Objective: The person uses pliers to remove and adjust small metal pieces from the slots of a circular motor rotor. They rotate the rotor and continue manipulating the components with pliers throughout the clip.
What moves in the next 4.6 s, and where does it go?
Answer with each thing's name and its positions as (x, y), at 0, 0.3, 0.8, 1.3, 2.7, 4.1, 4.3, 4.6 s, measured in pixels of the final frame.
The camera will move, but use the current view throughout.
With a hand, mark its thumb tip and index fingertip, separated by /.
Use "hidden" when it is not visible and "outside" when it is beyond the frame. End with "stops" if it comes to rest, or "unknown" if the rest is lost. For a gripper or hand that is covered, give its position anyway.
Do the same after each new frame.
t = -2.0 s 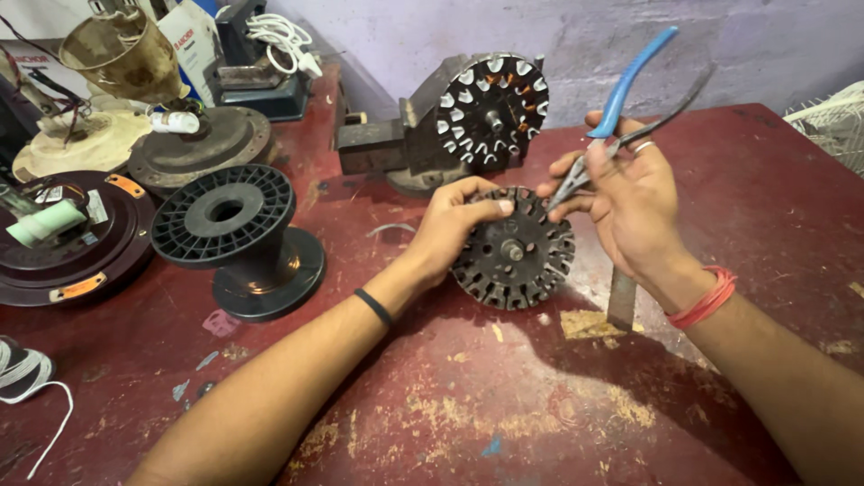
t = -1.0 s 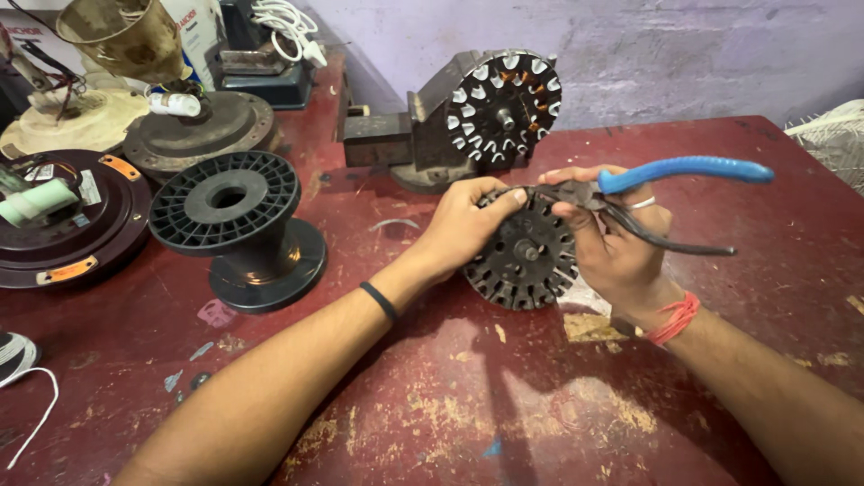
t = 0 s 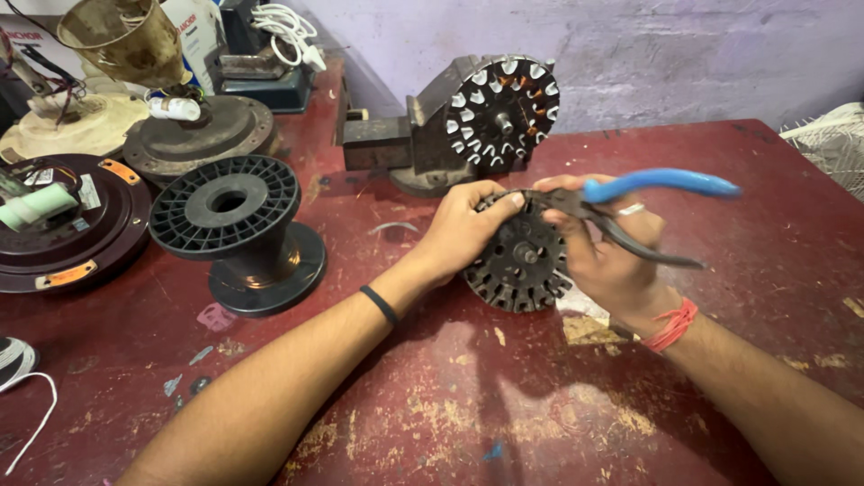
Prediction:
pliers with one blue handle: (591, 207) (595, 203) (603, 207) (595, 205) (612, 196) (589, 215) (582, 214) (577, 213)
left hand: (519, 198)/(518, 215) (519, 198)/(517, 216) (518, 199)/(516, 217) (518, 198)/(518, 216) (497, 207)/(514, 177) (513, 211)/(523, 183) stops
right hand: (551, 210)/(567, 187) (549, 210)/(568, 189) (553, 206)/(568, 183) (552, 207)/(568, 183) (567, 201)/(589, 165) (542, 216)/(573, 184) (537, 216)/(565, 184) (537, 217)/(565, 182)

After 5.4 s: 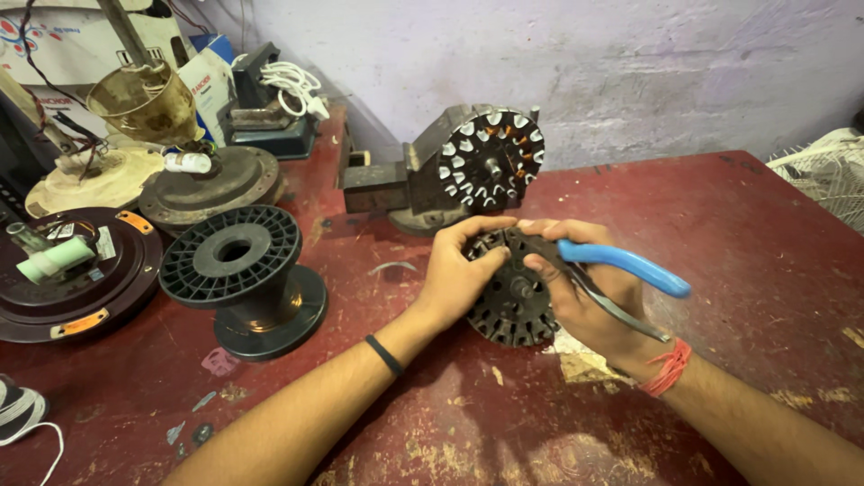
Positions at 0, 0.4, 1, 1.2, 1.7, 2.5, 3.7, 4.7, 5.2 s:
pliers with one blue handle: (566, 258) (560, 258) (569, 257) (572, 260) (583, 253) (588, 255) (592, 249) (580, 250) (587, 246)
left hand: (504, 250)/(514, 225) (502, 248)/(512, 225) (504, 250)/(512, 224) (505, 249)/(513, 225) (503, 236)/(509, 228) (517, 249)/(513, 228) (517, 264)/(497, 226) stops
right hand: (529, 259)/(550, 231) (528, 259)/(546, 232) (530, 258)/(551, 231) (531, 258)/(552, 230) (545, 251)/(567, 225) (546, 253)/(570, 225) (552, 246)/(569, 224) (540, 252)/(561, 228) (543, 249)/(564, 226)

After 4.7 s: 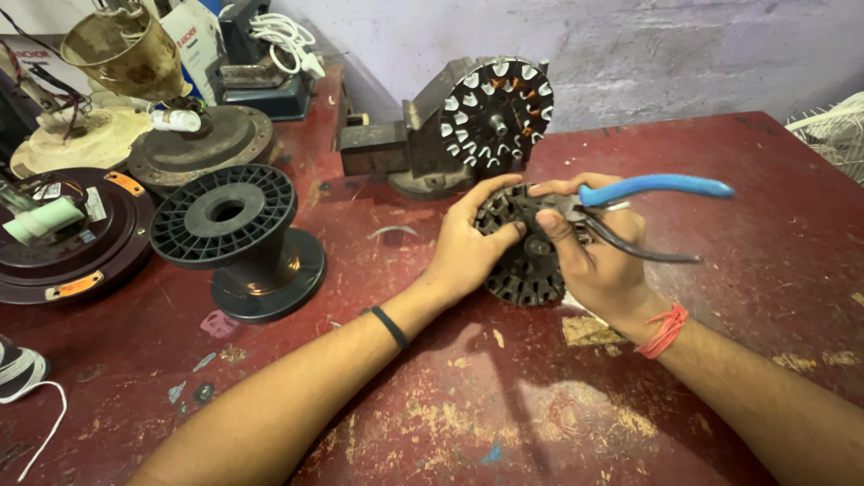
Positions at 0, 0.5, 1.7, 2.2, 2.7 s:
pliers with one blue handle: (589, 209) (597, 205) (633, 193) (618, 131) (566, 163)
right hand: (547, 211)/(569, 186) (550, 208)/(573, 184) (623, 161)/(652, 134) (636, 87)/(627, 19) (598, 138)/(597, 78)

